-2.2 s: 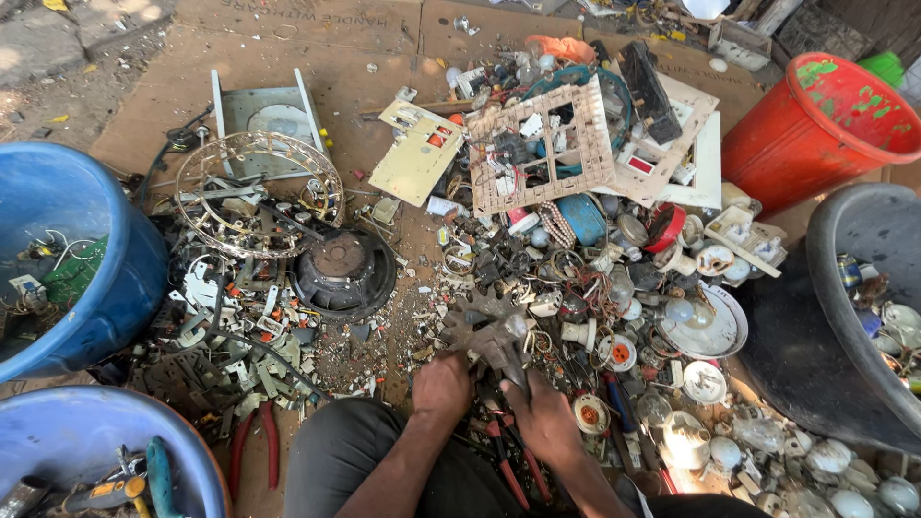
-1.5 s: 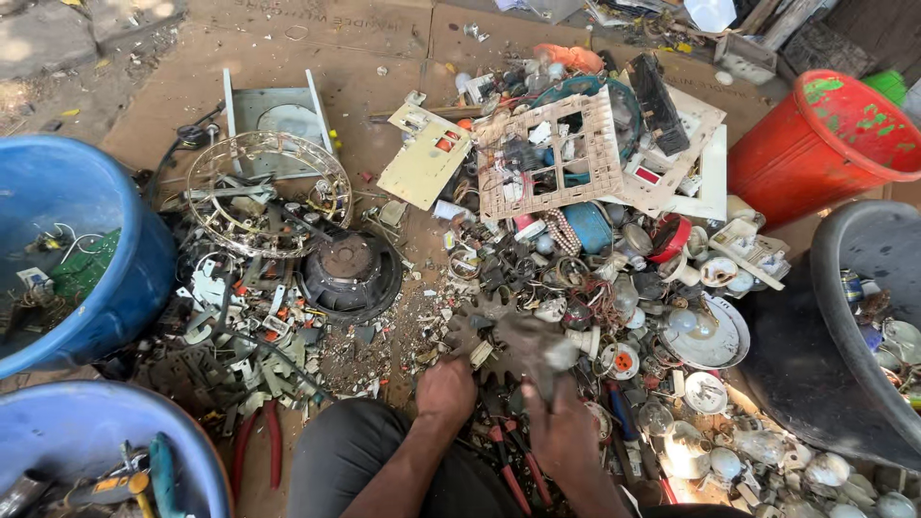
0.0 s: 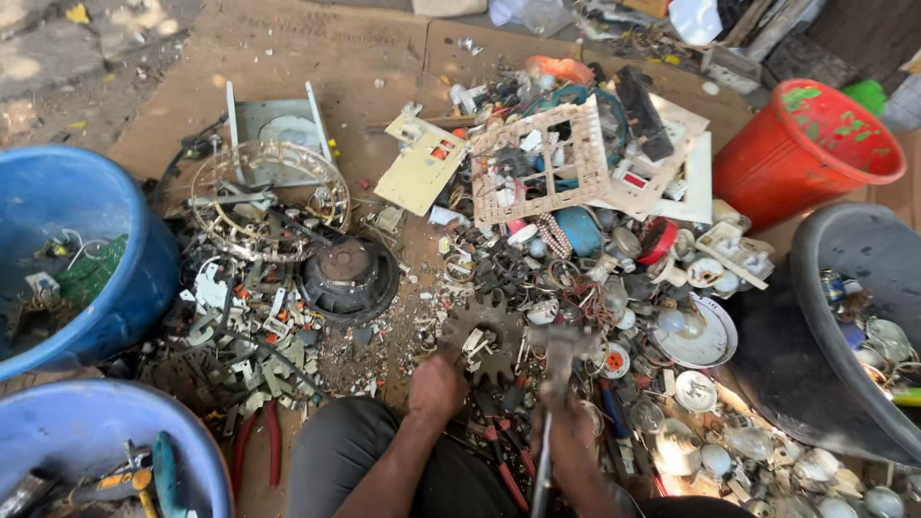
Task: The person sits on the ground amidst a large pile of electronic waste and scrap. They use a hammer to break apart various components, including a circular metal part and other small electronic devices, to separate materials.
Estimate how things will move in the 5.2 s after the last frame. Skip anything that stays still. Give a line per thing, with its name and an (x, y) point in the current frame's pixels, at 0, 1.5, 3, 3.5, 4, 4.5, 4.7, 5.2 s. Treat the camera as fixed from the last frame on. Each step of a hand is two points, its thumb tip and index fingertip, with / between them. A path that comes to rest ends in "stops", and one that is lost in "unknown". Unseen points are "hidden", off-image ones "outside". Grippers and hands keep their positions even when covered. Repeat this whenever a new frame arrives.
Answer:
metal-handled hammer: (553, 403) (512, 465) (512, 465) (512, 465) (512, 465) (511, 413) (518, 407) (518, 407)
small white plug with cord stub: (476, 344) (501, 426) (457, 373) (443, 356) (442, 352) (442, 360) (447, 359) (466, 367)
round white plug cover: hidden (524, 428) (471, 421) (471, 421) (471, 421) (471, 421) (471, 421) hidden
left hand: (455, 374)/(452, 377) (464, 379)/(450, 383) (446, 360)/(455, 360) (428, 352)/(437, 350) (429, 348)/(438, 347) (432, 355)/(439, 352) (436, 353)/(444, 352) (453, 357)/(463, 357)
right hand: (544, 390)/(541, 400) (525, 435)/(522, 415) (548, 430)/(547, 429) (533, 463)/(530, 469) (529, 497)/(545, 497) (564, 443)/(570, 432) (513, 485)/(515, 483) (509, 471)/(513, 446)

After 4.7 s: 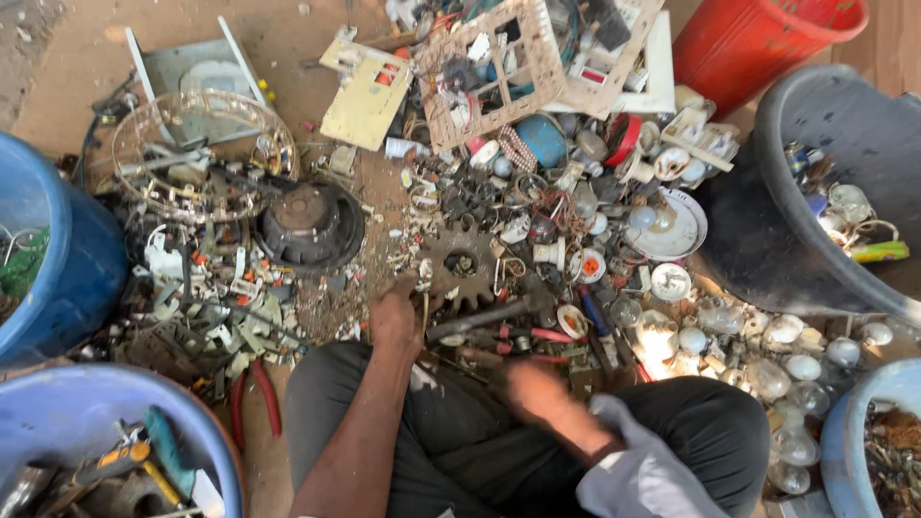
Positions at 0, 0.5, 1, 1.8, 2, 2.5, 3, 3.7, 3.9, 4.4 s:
small white plug with cord stub: (424, 279) (445, 284) (458, 287) stops
green-handled screwdriver: hidden (494, 353) (483, 321) stops
left hand: (411, 275)/(420, 273) (429, 276)/(440, 275) (446, 280)/(455, 282) (447, 281)/(456, 286) (450, 280)/(458, 285) (454, 289)/(461, 291) (452, 288)/(464, 292) stops
right hand: (507, 389)/(509, 387) (500, 376)/(502, 353) (484, 327)/(473, 329) (480, 324)/(473, 322) (480, 325)/(473, 323) (477, 329)/(472, 322) (481, 331)/(472, 336) (483, 325)/(478, 337) (477, 329)/(480, 322) (478, 329)/(481, 333)

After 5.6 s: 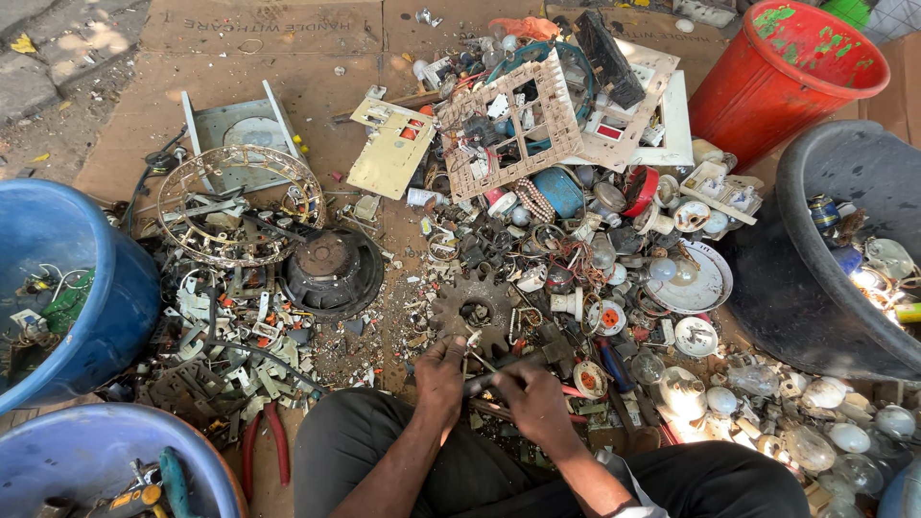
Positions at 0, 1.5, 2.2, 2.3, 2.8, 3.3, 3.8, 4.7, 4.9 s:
small white plug with cord stub: (472, 342) (484, 354) (479, 359) (479, 360) (472, 358) (473, 359) (474, 360) (478, 364) (480, 366)
green-handled screwdriver: (497, 371) (511, 365) (519, 367) (512, 366) (497, 381) (506, 392) (509, 395) (516, 400) (520, 399)
left hand: (459, 340)/(471, 349) (473, 346)/(485, 350) (465, 347)/(483, 351) (466, 347)/(483, 349) (460, 338)/(474, 345) (463, 338)/(472, 343) (468, 339)/(476, 344) (475, 343)/(486, 349) (478, 345)/(488, 357)
right hand: (499, 377)/(503, 380) (497, 372)/(496, 382) (505, 374)/(507, 361) (505, 374)/(500, 370) (501, 380)/(487, 385) (508, 378)/(490, 386) (508, 380)/(492, 388) (514, 385)/(499, 391) (518, 386)/(504, 395)

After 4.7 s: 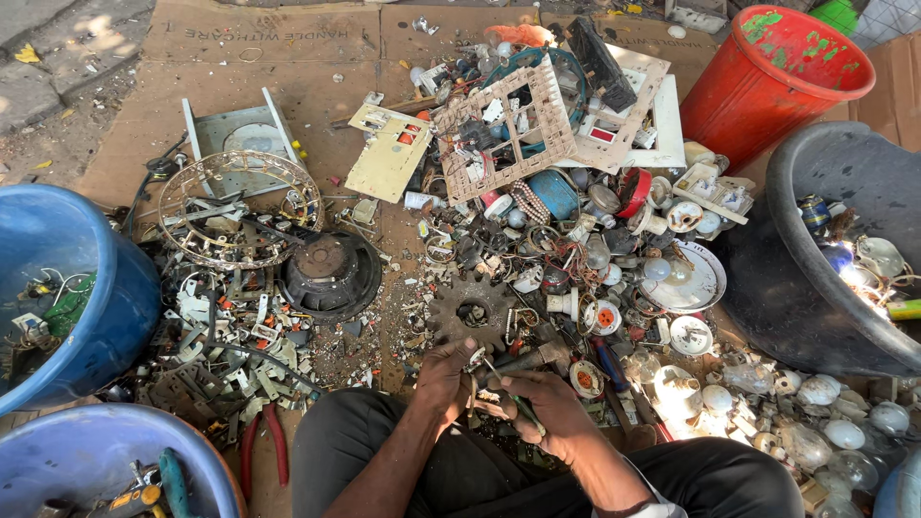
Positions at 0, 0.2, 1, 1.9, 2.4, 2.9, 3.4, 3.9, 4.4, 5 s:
green-handled screwdriver: (512, 396) (516, 395) (516, 395) (502, 374) (514, 389) (507, 376) stops
right hand: (510, 381)/(496, 387) (514, 382)/(500, 391) (511, 388)/(497, 394) (505, 384)/(504, 376) (513, 386)/(505, 392) (506, 382)/(503, 384) (510, 376)/(513, 386) (508, 384)/(519, 379) (503, 385)/(511, 367) (511, 381)/(514, 368)

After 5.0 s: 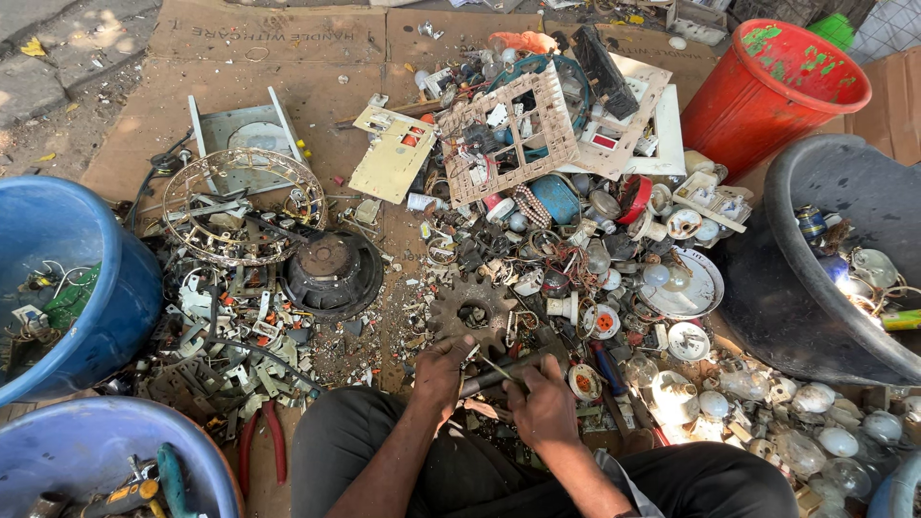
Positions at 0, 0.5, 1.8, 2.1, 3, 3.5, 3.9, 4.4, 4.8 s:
small white plug with cord stub: (471, 355) (484, 367) (484, 381) (481, 384) (478, 390) (479, 392) (480, 395) stops
green-handled screwdriver: (505, 374) (519, 365) (510, 374) (510, 380) (508, 434) (506, 431) (509, 433) (523, 451) (506, 428)
left hand: (469, 340)/(475, 344) (486, 351)/(493, 353) (484, 360)/(490, 370) (472, 363)/(482, 371) (466, 366)/(481, 375) (467, 366)/(482, 378) (469, 368)/(485, 378) (476, 372)/(494, 386) (467, 375)/(489, 378)
right hand: (510, 385)/(513, 372) (505, 372)/(499, 383) (498, 381)/(500, 389) (508, 386)/(514, 371) (515, 440)/(497, 431) (515, 438)/(499, 426) (517, 438)/(500, 429) (524, 438)/(511, 435) (514, 443)/(505, 426)

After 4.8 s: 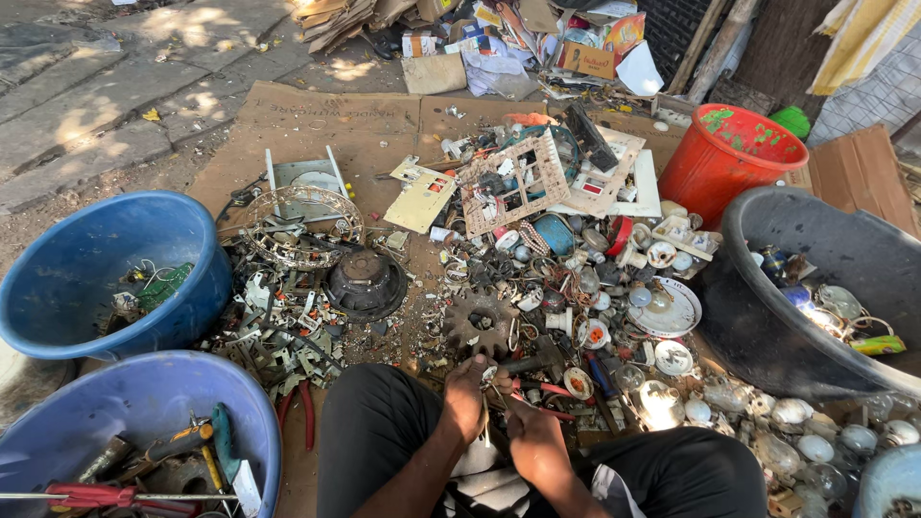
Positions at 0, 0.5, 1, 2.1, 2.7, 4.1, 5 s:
green-handled screwdriver: (508, 404) (510, 410) (518, 439) (514, 409) (515, 410) (513, 394) (515, 398)
left hand: (477, 355)/(495, 361) (483, 360)/(499, 372) (478, 359)/(494, 374) (478, 357)/(491, 367) (480, 361)/(494, 368) (491, 369)/(506, 385) (491, 376)/(506, 390)
right hand: (514, 416)/(507, 404) (509, 413)/(498, 422) (510, 419)/(502, 423) (514, 405)/(521, 397) (509, 419)/(527, 406) (506, 402)/(510, 401) (508, 404)/(516, 407)

